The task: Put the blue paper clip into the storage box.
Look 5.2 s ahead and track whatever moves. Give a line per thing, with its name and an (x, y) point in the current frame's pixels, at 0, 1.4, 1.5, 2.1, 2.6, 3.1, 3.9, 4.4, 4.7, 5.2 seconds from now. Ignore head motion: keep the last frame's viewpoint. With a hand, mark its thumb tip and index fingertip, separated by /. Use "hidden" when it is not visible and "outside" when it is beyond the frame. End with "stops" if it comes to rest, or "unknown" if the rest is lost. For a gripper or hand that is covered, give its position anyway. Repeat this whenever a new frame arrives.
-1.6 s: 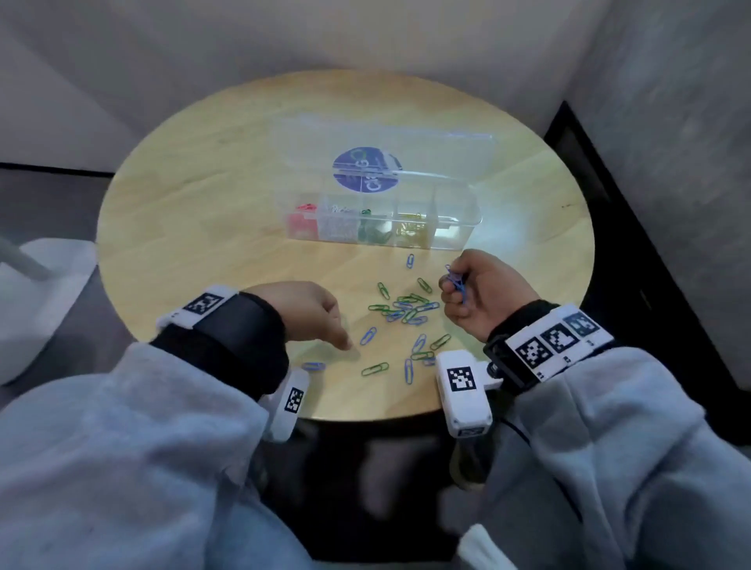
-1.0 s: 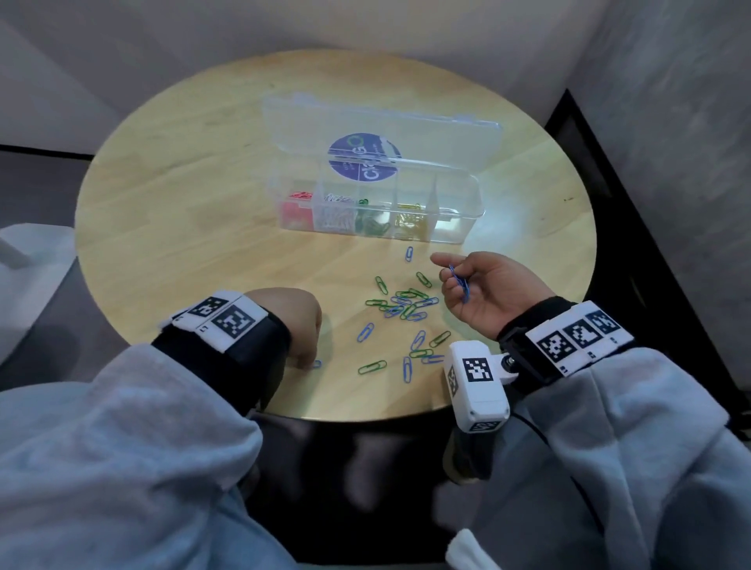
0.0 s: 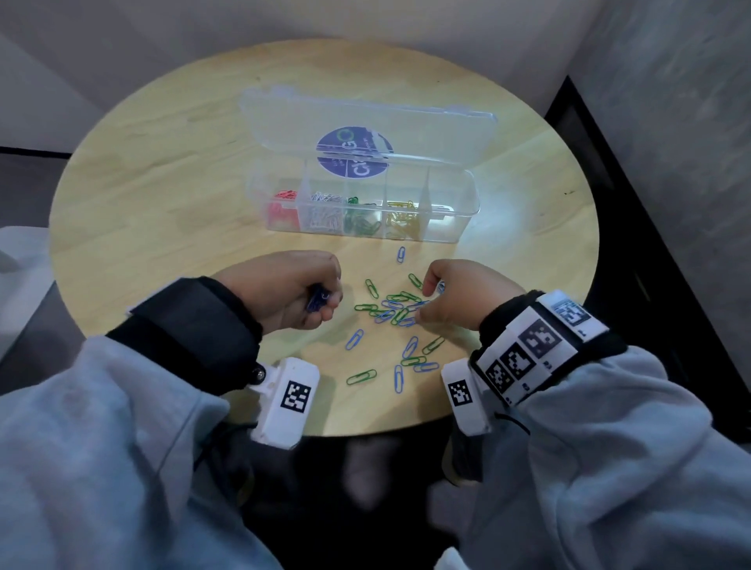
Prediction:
bunch of blue paper clips: hidden hidden hidden (462, 258) (456, 253) (480, 184) (448, 209) (448, 209) hidden hidden
bunch of blue paper clips: (317, 299) hidden hidden (339, 263) (347, 256) (402, 188) (446, 212) (446, 212) hidden hidden
left hand: (335, 290)/(331, 283) (354, 337)/(350, 336) (364, 330)/(354, 330) (345, 249)/(340, 244) (333, 275)/(370, 230) (387, 202)/(424, 165) (430, 176)/(467, 159) (379, 286)/(388, 277) (397, 317)/(389, 294) (390, 310)/(385, 299)
right hand: (418, 311)/(426, 295) (424, 322)/(431, 317) (426, 301)/(438, 293) (455, 235)/(439, 234) (467, 268)/(433, 235) (485, 179)/(481, 165) (477, 247)/(479, 251) (451, 289)/(448, 269) (444, 290)/(444, 272) (453, 288)/(451, 284)

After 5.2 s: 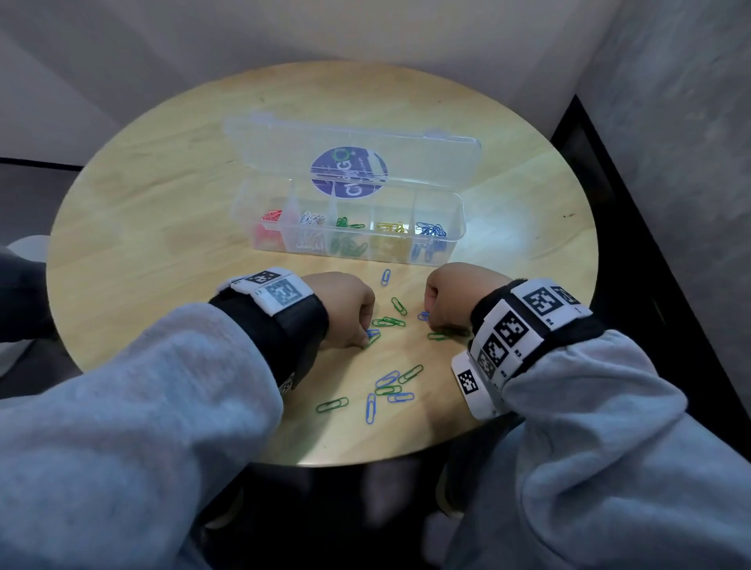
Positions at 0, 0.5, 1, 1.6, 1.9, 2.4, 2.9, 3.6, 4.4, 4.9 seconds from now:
bunch of blue paper clips: hidden hidden hidden (426, 288) hidden hidden hidden (435, 345) (470, 298) (491, 269)
bunch of blue paper clips: hidden hidden hidden (324, 294) (329, 296) (321, 303) (321, 308) (322, 315) hidden hidden
blue paper clip: (370, 409) (370, 409) (370, 409) (370, 409) (370, 409) (370, 409) (370, 409) (352, 309) hidden hidden
blue paper clip: (401, 397) (401, 397) (401, 397) (401, 397) (401, 397) (401, 397) (401, 397) (401, 397) (393, 396) (469, 250)
left hand: (370, 335)/(364, 324) (372, 323)/(363, 321) (353, 298)/(347, 296) (331, 285)/(347, 269) (346, 278)/(357, 287) (339, 303)/(342, 294) (367, 410)/(382, 400) (344, 326)/(335, 301) (352, 289)/(354, 292) (379, 280)/(371, 288)
right hand: (436, 314)/(436, 309) (429, 321)/(426, 313) (419, 323)/(420, 316) (424, 289)/(413, 285) (414, 328)/(410, 325) (389, 372)/(389, 367) (436, 329)/(442, 330) (418, 343)/(418, 347) (405, 388)/(404, 389) (467, 260)/(487, 253)

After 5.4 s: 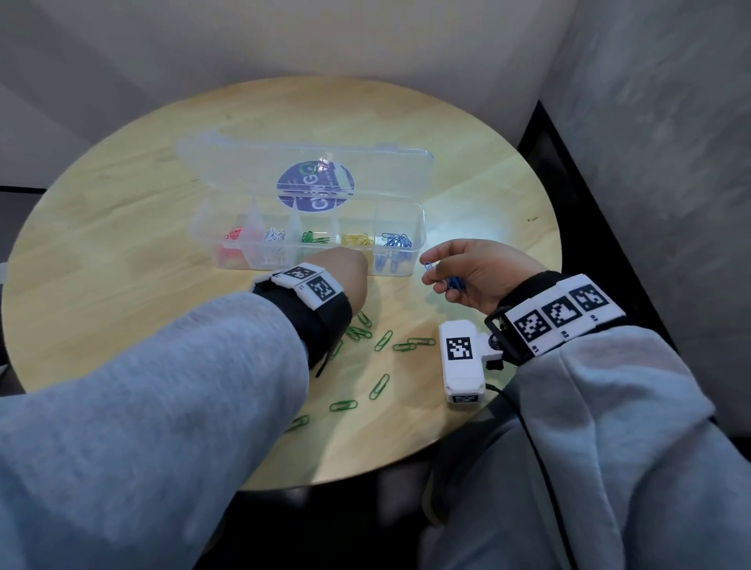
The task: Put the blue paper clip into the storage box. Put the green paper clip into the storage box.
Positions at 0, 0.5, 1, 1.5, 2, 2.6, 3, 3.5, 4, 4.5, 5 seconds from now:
bunch of blue paper clips: (454, 283) (451, 280) (436, 290) (444, 285) (481, 267) (395, 243) (395, 243) hidden hidden hidden hidden
bunch of blue paper clips: hidden hidden (306, 277) hidden hidden hidden (395, 244) (395, 244) hidden hidden hidden
blue paper clip: (340, 293) (340, 293) (340, 293) (338, 289) (344, 308) (385, 220) hidden hidden hidden hidden hidden
left hand: (345, 279)/(343, 294) (361, 296)/(348, 300) (312, 268)/(309, 264) (330, 282)/(349, 275) (336, 311)/(326, 308) (383, 221)/(373, 224) (404, 217)/(419, 202) (306, 314)/(308, 305) (312, 335)/(318, 325) (315, 335)/(313, 327) (303, 306)/(302, 302)
right hand: (430, 277)/(425, 262) (444, 269)/(438, 262) (407, 275)/(420, 282) (419, 272)/(415, 279) (472, 254)/(460, 261) (422, 222)/(406, 214) (442, 265)/(436, 274) (424, 329)/(436, 329) (410, 348)/(425, 343) (410, 346)/(411, 344) (404, 301)/(394, 300)

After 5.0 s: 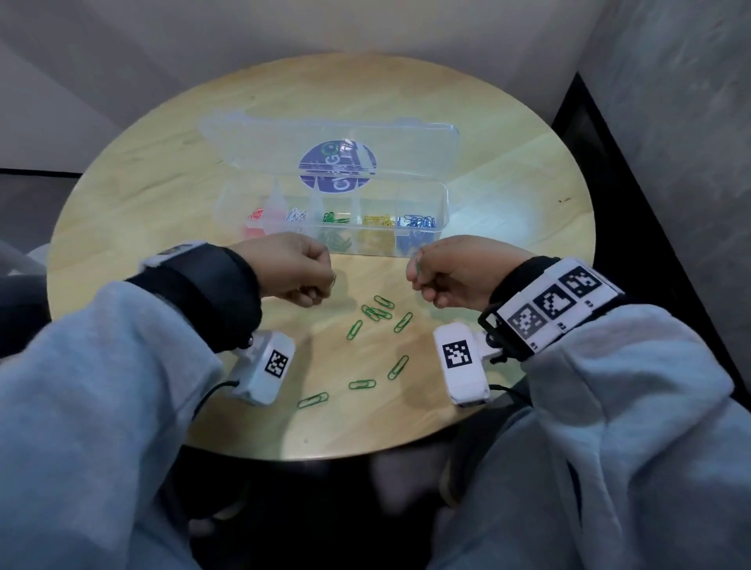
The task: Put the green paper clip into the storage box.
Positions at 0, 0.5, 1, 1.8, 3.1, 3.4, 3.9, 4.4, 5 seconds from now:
bunch of green paper clips: hidden (310, 277) (314, 275) (321, 272) hidden (335, 301) hidden hidden (319, 308)
green paper clip: (354, 330) (354, 330) (355, 326) (347, 254) hidden hidden hidden hidden hidden
left hand: (323, 285)/(322, 281) (314, 264)/(329, 270) (363, 334)/(344, 314) (342, 265)/(351, 247) (364, 327)/(358, 324) (350, 305)/(346, 288) (342, 355)/(339, 357) (322, 393)/(322, 385) (332, 309)/(334, 295)
right hand: (424, 282)/(415, 280) (378, 309)/(389, 290) (390, 319)/(395, 310) (412, 277)/(411, 260) (412, 325)/(408, 321) (411, 326)/(421, 325) (425, 309)/(406, 318) (406, 331)/(407, 326) (401, 371)/(391, 367)

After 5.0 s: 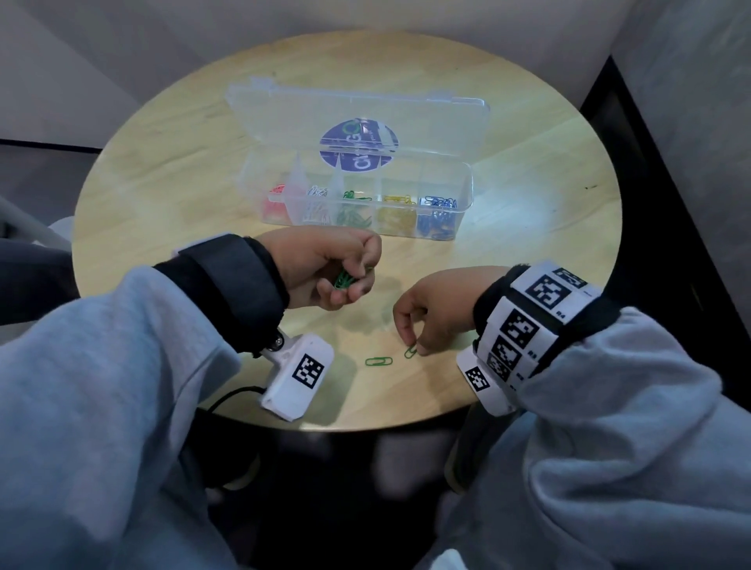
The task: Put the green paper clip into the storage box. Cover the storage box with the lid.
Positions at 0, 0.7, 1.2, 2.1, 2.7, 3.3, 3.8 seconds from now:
clear storage box lid: (358, 121) (358, 121) (358, 121) (358, 121) (358, 121) (363, 129) (349, 201)
bunch of green paper clips: (344, 280) hidden hidden hidden (349, 191) stops
bunch of green paper clips: hidden (457, 273) (428, 237) (377, 173) (352, 194) stops
green paper clip: (413, 349) (433, 292) (431, 278) hidden hidden hidden hidden
left hand: (356, 282)/(359, 267) (387, 354)/(383, 333) (377, 360)/(374, 343) (329, 183)/(312, 179) (355, 157)/(369, 140) (261, 101)/(278, 61) (232, 209)/(260, 184)
right hand: (419, 350)/(409, 345) (440, 303)/(447, 297) (437, 287)/(419, 283) (384, 178)/(364, 166) (416, 171)/(384, 160) (451, 153)/(442, 104) (444, 214)/(423, 195)

